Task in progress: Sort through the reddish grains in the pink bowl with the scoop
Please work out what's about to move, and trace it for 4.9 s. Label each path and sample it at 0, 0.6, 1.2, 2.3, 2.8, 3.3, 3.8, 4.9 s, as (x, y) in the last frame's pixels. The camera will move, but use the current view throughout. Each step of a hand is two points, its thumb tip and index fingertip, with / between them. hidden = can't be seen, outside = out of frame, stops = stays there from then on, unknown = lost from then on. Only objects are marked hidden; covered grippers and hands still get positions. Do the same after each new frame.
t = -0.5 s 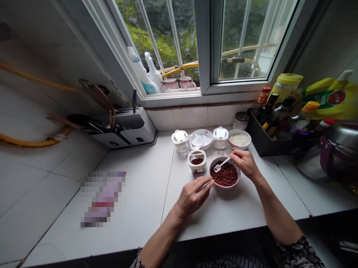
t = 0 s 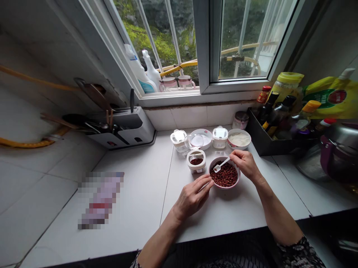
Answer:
left hand: (208, 189)/(217, 182) (208, 188)/(216, 183) (207, 189)/(217, 182) (215, 190)/(216, 182) (215, 187)/(215, 180) (215, 186)/(215, 178) (216, 187)/(216, 177) (212, 187)/(215, 180)

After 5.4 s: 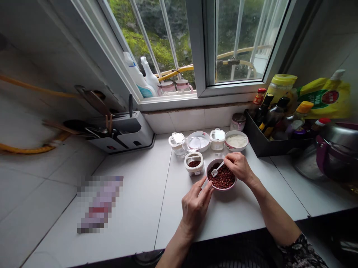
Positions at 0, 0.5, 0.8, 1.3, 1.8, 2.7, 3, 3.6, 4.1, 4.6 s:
small white plastic scoop: (218, 169) (216, 170) (217, 168) (215, 159) (212, 156) (216, 168) (216, 167) (216, 163) (201, 160) (217, 166)
right hand: (225, 159)/(229, 167) (223, 160)/(228, 168) (225, 158)/(228, 166) (224, 151)/(226, 159) (224, 152)/(222, 159) (223, 158)/(227, 167) (224, 157)/(229, 166) (226, 154)/(228, 162) (209, 157)/(209, 164) (223, 158)/(227, 167)

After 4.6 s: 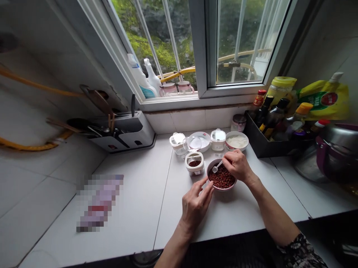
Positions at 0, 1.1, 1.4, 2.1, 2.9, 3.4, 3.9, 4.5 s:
small white plastic scoop: (218, 166) (218, 164) (216, 156) (201, 161) (219, 168) (220, 168) (219, 168) (219, 165)
right hand: (223, 158)/(228, 167) (227, 155)/(229, 162) (226, 150)/(226, 158) (211, 159)/(210, 164) (222, 163)/(225, 169) (226, 159)/(231, 167) (226, 159)/(232, 166) (228, 156)/(231, 163)

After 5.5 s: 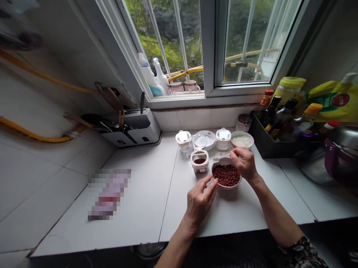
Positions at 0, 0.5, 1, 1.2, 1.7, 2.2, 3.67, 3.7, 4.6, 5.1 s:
small white plastic scoop: (220, 158) (222, 164) (223, 163) (223, 164) (224, 158) (207, 158) (224, 165) stops
right hand: (231, 151)/(231, 159) (230, 155)/(235, 164) (231, 155)/(235, 163) (231, 155)/(236, 164) (234, 152)/(235, 159) (217, 155)/(217, 162) (231, 157)/(237, 164) stops

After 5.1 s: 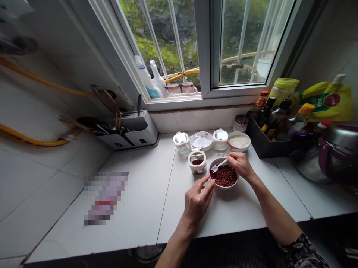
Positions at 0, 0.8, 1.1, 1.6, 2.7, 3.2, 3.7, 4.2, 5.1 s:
small white plastic scoop: (219, 166) (208, 157) (220, 165) (220, 166) (217, 170) (217, 172) (218, 168) (219, 160) (222, 166)
right hand: (228, 157)/(232, 165) (218, 155)/(217, 162) (228, 157)/(232, 166) (228, 157)/(235, 164) (225, 160)/(232, 167) (226, 162)/(231, 169) (229, 159)/(232, 166) (229, 154)/(230, 161) (228, 159)/(233, 166)

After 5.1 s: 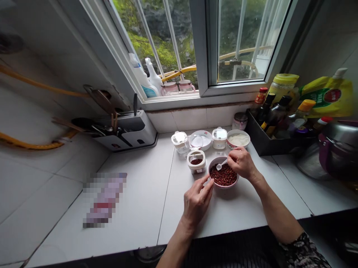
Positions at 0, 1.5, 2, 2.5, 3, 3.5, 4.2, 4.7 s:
small white plastic scoop: (222, 165) (220, 165) (220, 165) (220, 165) (220, 164) (220, 163) (204, 157) (219, 163)
right hand: (228, 157)/(233, 164) (228, 157)/(235, 164) (227, 157)/(233, 164) (228, 156)/(234, 163) (228, 156)/(236, 162) (230, 155)/(234, 163) (215, 154)/(215, 161) (227, 156)/(231, 165)

